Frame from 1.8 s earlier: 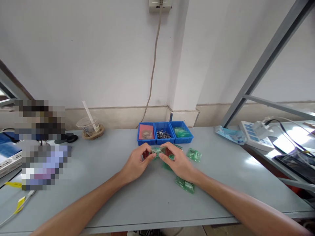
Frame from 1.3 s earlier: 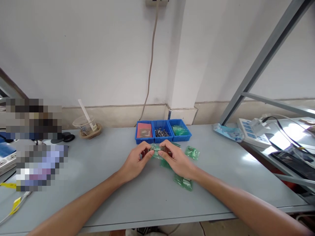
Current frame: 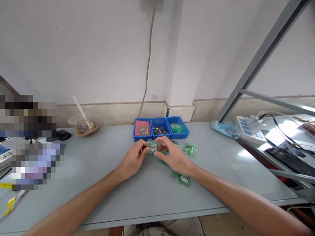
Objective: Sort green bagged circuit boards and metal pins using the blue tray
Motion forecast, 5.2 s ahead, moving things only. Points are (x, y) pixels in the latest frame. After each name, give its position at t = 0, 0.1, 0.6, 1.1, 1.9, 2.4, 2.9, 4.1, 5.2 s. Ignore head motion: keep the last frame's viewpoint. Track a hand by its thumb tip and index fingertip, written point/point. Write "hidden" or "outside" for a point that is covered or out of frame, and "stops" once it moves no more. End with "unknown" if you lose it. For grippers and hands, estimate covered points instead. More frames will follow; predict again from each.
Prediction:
small green bag of parts: (153, 147) (153, 148) (153, 146) (154, 147) (151, 149) (150, 151) (149, 153) (156, 151) (154, 151)
left hand: (150, 148)/(149, 152) (150, 148)/(150, 151) (150, 148)/(149, 150) (148, 147)/(149, 149) (151, 154)/(152, 153) (151, 154)/(152, 152) (152, 157)/(153, 148) (153, 149)/(157, 146) (154, 150)/(152, 145)
right hand: (156, 151)/(155, 143) (156, 151)/(155, 144) (158, 146)/(159, 141) (161, 144)/(158, 147) (185, 130)/(180, 130) (184, 129)/(182, 131) (161, 152)/(159, 149) (160, 149)/(162, 153) (156, 151)/(158, 151)

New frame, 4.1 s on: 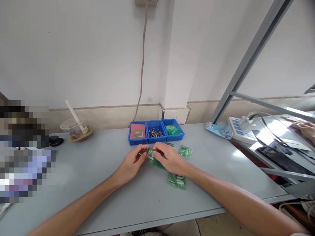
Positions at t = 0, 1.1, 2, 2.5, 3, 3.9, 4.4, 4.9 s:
small green bag of parts: (150, 154) (149, 154) (150, 151) (149, 150) (148, 151) (150, 151) (148, 146) (149, 150)
left hand: (147, 152)/(151, 149) (148, 153)/(146, 148) (150, 152)/(149, 151) (149, 152)/(148, 150) (148, 151)/(147, 150) (151, 155)/(151, 151) (145, 149)/(146, 143) (145, 149)/(146, 151)
right hand: (154, 152)/(156, 155) (150, 154)/(153, 154) (152, 151)/(154, 155) (152, 152)/(153, 153) (151, 153)/(151, 152) (153, 152)/(156, 154) (157, 147)/(154, 147) (153, 149)/(154, 149)

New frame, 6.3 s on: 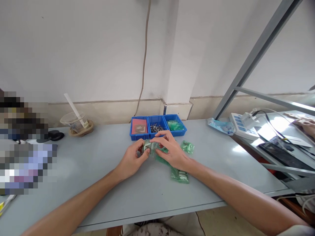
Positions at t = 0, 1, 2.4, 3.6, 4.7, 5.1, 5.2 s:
small green bag of parts: (150, 147) (154, 146) (154, 145) (157, 143) (151, 147) stops
left hand: (149, 148)/(146, 153) (150, 148)/(149, 148) (150, 145)/(152, 144) (149, 147)/(150, 140) (146, 144)/(142, 153) (146, 145)/(143, 155) (146, 145)/(145, 155)
right hand: (158, 149)/(151, 143) (158, 149)/(160, 149) (156, 147)/(155, 143) (156, 145)/(167, 147) (158, 148)/(160, 149) stops

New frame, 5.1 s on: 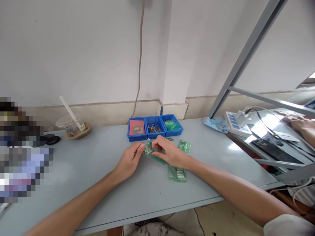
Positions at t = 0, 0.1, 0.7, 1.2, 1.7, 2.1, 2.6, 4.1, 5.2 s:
small green bag of parts: (149, 147) (149, 149) (151, 145) (151, 147) (151, 149) (156, 143) (183, 121) hidden hidden
small green bag of parts: hidden hidden hidden hidden hidden hidden (168, 143) (166, 144) (157, 150)
left hand: (144, 145)/(141, 155) (144, 145)/(143, 156) (147, 150)/(147, 141) (146, 150)/(149, 144) (147, 148)/(147, 151) (144, 146)/(145, 144) (139, 143)/(141, 141) (144, 149)/(147, 148) (149, 156)/(151, 148)
right hand: (154, 153)/(155, 151) (155, 150)/(156, 150) (157, 143)/(156, 140) (158, 148)/(153, 144) (156, 149)/(155, 145) (159, 144)/(157, 144) (184, 122)/(180, 122) (164, 146)/(165, 141) (159, 142)/(157, 144)

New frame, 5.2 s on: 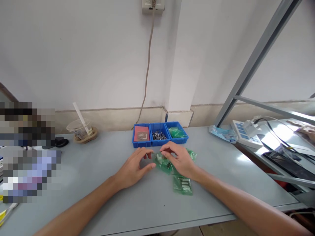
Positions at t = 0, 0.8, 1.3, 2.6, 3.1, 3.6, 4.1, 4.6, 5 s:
small green bag of parts: (162, 159) (157, 156) (156, 152) (154, 152) (154, 153) (154, 153) (154, 153) (157, 153) (157, 153)
left hand: (154, 164)/(155, 155) (152, 156)/(152, 158) (152, 156)/(152, 159) (152, 155)/(147, 161) (153, 156)/(150, 161) (154, 156)/(151, 161) (154, 157)/(152, 162) (152, 153)/(152, 159) (151, 153)/(152, 152)
right hand: (164, 150)/(162, 152) (157, 160)/(162, 161) (156, 159)/(160, 159) (158, 156)/(161, 158) (158, 155)/(161, 158) (158, 154)/(161, 158) (157, 156)/(164, 159) (158, 154)/(165, 158) (159, 154)/(165, 158)

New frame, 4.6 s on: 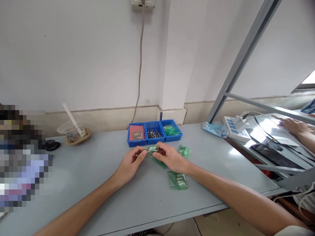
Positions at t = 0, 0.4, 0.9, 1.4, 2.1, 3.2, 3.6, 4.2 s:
left hand: (146, 151)/(147, 157) (145, 152)/(146, 151) (146, 153)/(146, 153) (148, 155)/(148, 155) (149, 157)/(150, 157) (145, 152)/(144, 157) (147, 152)/(140, 162) (144, 152)/(150, 156)
right hand: (153, 152)/(160, 156) (153, 152)/(160, 155) (154, 150)/(157, 152) (153, 154)/(152, 149) (153, 155)/(151, 147) (157, 147)/(153, 150) (155, 151)/(157, 148) (155, 151)/(156, 151)

